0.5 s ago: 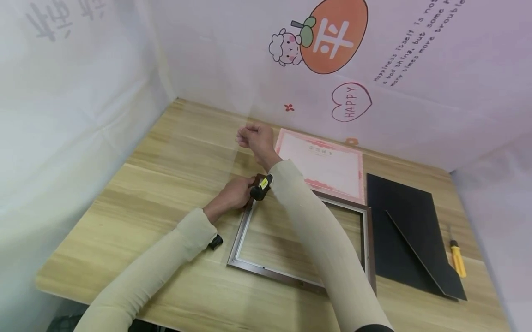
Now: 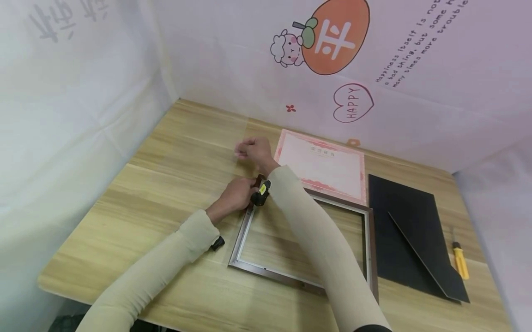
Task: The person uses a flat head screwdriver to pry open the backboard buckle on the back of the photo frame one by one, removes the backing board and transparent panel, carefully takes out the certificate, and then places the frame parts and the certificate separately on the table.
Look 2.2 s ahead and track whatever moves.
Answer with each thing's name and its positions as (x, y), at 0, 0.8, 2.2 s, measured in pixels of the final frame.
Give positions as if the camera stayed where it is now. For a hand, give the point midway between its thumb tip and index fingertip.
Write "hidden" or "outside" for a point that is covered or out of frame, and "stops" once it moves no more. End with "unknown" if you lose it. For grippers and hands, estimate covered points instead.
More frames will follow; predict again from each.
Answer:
transparent panel: (196, 144) (202, 148) (205, 150)
right hand: (244, 145) (246, 157) (250, 160)

